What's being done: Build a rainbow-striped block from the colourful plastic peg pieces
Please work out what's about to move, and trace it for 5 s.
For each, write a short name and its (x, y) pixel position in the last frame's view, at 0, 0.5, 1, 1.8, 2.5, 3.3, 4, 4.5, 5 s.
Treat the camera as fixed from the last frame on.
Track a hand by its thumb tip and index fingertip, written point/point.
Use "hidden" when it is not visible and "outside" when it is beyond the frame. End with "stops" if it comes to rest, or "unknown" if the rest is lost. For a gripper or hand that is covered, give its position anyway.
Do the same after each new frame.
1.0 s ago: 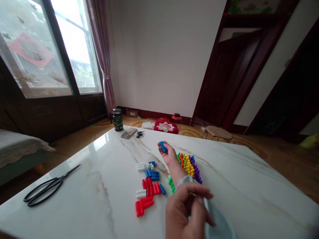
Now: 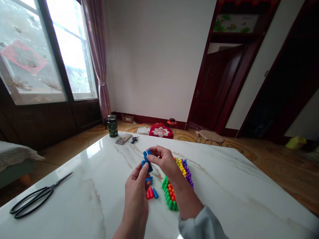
blue peg piece: (147, 154) (180, 145) (189, 164) (185, 162) stops
blue peg piece: (148, 166) (160, 171) (163, 173) (165, 173) (163, 169) (197, 159) (191, 164) (187, 166) (187, 166)
bunch of blue pegs: (149, 179) (149, 179) (149, 179) (149, 179) (149, 179) (149, 179) (149, 179) (149, 179) (146, 173)
left hand: (150, 163)/(146, 161) (164, 168)/(160, 167) (167, 170)/(162, 168) (168, 171)/(163, 169) (169, 171)/(162, 165) (175, 174)/(169, 168) (166, 173)/(164, 166) (130, 166)/(127, 159) (126, 170)/(122, 164)
right hand: (146, 156)/(147, 151) (182, 145)/(183, 145) (190, 165)/(190, 165) (189, 165)/(187, 169) (164, 160)/(163, 157) (199, 159)/(199, 159) (191, 168)/(189, 171) (160, 163)/(158, 161) (140, 179)/(148, 172)

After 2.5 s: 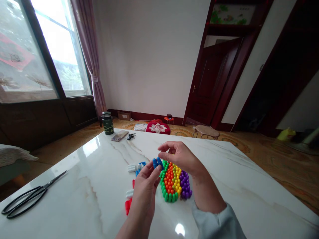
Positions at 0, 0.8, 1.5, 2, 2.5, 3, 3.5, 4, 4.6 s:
blue peg piece: (158, 163) (193, 152) (187, 158) (184, 160) stops
bunch of blue pegs: (140, 174) (140, 174) (140, 174) (140, 174) (138, 168) (135, 162) (133, 157) (169, 183) (174, 187)
left hand: (164, 165)/(157, 160) (169, 168)/(164, 162) (161, 167)/(159, 161) (125, 162)/(121, 155) (121, 166)/(117, 160) (128, 167)/(126, 160) (124, 155)/(131, 151) (160, 174)/(162, 170) (171, 181)/(168, 172)
right hand: (158, 154)/(158, 151) (194, 153)/(195, 152) (187, 162)/(186, 165) (157, 158)/(154, 156) (137, 174)/(144, 167) (143, 175)/(143, 168) (127, 160)/(131, 153) (162, 183)/(168, 167) (199, 177)/(197, 174)

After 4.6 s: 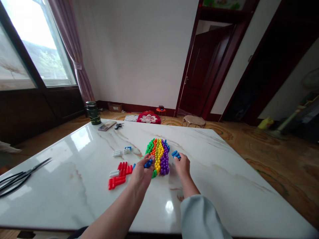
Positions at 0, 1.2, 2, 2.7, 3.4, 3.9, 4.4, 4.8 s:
bunch of blue pegs: (149, 163) (147, 164) (150, 161) (149, 154) (174, 157) (171, 158) stops
blue peg piece: (176, 155) hidden (168, 148) stops
left hand: (148, 160)/(147, 153) (145, 155)/(145, 151) (150, 157)/(149, 148) (148, 155)/(149, 146) (145, 155)/(146, 148) (145, 155)/(146, 147) (142, 153)/(143, 146) (120, 146)/(122, 139)
right hand: (176, 157)/(175, 155) (160, 149)/(158, 148) (149, 163)/(145, 157) (149, 154)/(148, 149) (174, 159)/(174, 158) (172, 159)/(170, 158) stops

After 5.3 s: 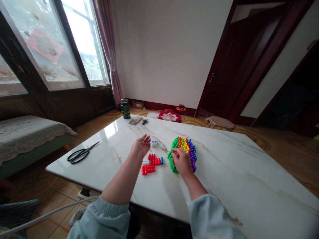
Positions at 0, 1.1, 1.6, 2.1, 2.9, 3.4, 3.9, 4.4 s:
small blue peg piece: (155, 142) (162, 145) (167, 141) (183, 151) (193, 164) (197, 170) hidden hidden
white peg piece: (155, 145) hidden hidden (173, 167) (168, 160) (168, 161) (171, 158) (172, 167)
left hand: (146, 139)/(147, 135) (162, 148)/(165, 146) (171, 138)/(168, 139) (182, 150)/(178, 154) (170, 149)/(169, 147) (169, 149)/(169, 148) (167, 149)/(169, 149) (178, 156)/(180, 156)
right hand: (175, 154)/(171, 150) (160, 171)/(157, 165) (171, 153)/(173, 144) (182, 152)/(182, 148) (200, 163)/(195, 163) (200, 171)/(197, 169) (192, 160)/(190, 161) (174, 169)/(173, 171)

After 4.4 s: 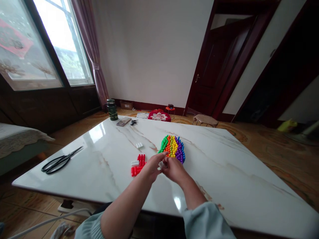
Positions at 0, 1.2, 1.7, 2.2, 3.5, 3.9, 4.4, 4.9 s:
white peg piece: (161, 165) (181, 149) (188, 147) (191, 154) (186, 164) stops
white peg piece: (140, 145) hidden hidden (142, 138) (177, 174) (179, 172) (178, 165) (186, 170)
left hand: (166, 154)/(168, 153) (149, 146)/(149, 142) (147, 148)/(148, 147) (140, 135)/(143, 132) (179, 171)/(180, 170) (179, 173)/(181, 168) (180, 171)/(177, 161) (162, 151)/(160, 145)
right hand: (164, 167)/(163, 169) (178, 151)/(182, 147) (187, 148)/(190, 145) (191, 156)/(193, 152) (183, 168)/(184, 164) (185, 166)/(186, 163) (180, 166)/(182, 164) (189, 171)/(187, 168)

